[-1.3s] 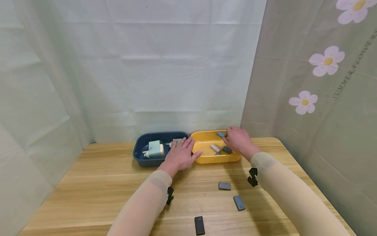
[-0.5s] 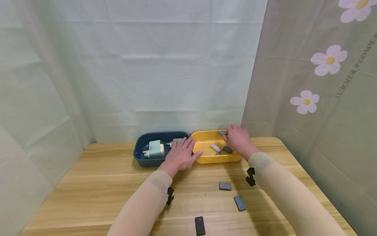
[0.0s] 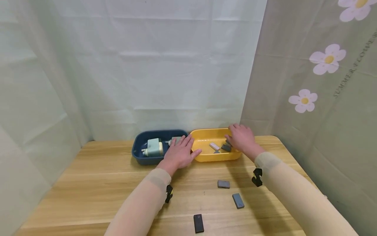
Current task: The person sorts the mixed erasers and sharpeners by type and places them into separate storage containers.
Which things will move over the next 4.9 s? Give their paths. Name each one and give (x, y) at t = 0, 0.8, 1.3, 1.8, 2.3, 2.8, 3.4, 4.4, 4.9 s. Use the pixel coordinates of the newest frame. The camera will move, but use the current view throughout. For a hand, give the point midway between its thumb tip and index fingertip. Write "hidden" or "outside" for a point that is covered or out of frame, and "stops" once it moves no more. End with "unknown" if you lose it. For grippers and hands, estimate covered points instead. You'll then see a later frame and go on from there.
right hand: (222, 133) (222, 141) (221, 150) (223, 161) (224, 171) (226, 180) (228, 193) (230, 201) (230, 202)

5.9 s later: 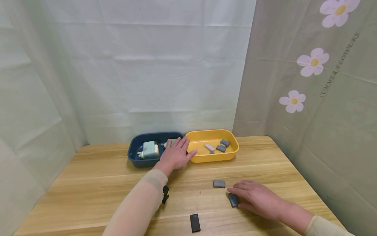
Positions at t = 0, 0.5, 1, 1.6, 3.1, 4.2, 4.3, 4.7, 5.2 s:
blue-gray eraser: (233, 200) (232, 194) (230, 186) (228, 169) (220, 144) (211, 137) (211, 137) (209, 138) (209, 141)
right hand: (227, 199) (225, 193) (223, 185) (222, 169) (215, 145) (205, 137) (205, 137) (203, 139) (203, 142)

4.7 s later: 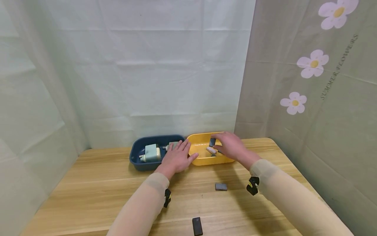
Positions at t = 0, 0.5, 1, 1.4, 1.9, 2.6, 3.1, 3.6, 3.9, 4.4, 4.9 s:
blue-gray eraser: (212, 142) (212, 145) (211, 147) (207, 155) stops
right hand: (206, 143) (206, 147) (205, 147) (205, 146) (206, 148) (210, 158) (212, 164) (214, 171) (215, 176) (216, 181) (215, 184)

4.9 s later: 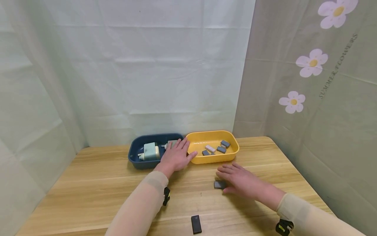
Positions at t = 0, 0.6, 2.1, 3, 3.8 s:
gray eraser: (220, 185) (220, 185) (220, 184) (220, 171) (219, 157)
right hand: (214, 183) (214, 185) (216, 185) (216, 174) (216, 161)

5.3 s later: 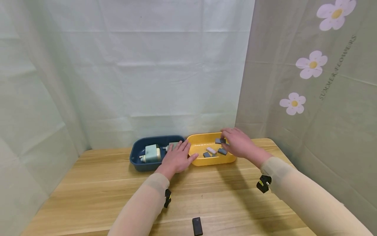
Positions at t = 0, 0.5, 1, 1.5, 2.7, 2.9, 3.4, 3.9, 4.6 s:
gray eraser: (220, 141) (220, 139) (217, 137) (215, 134) (220, 150) stops
right hand: (216, 143) (215, 141) (213, 139) (211, 137) (210, 136) (210, 136) (212, 138) (213, 141) (209, 146)

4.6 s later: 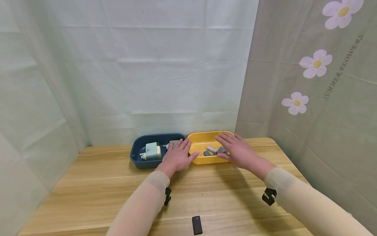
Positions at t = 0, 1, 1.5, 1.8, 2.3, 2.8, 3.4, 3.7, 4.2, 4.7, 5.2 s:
right hand: (211, 147) (207, 158) (205, 168) (202, 174) (198, 184) (192, 200) (187, 220) (186, 223) stops

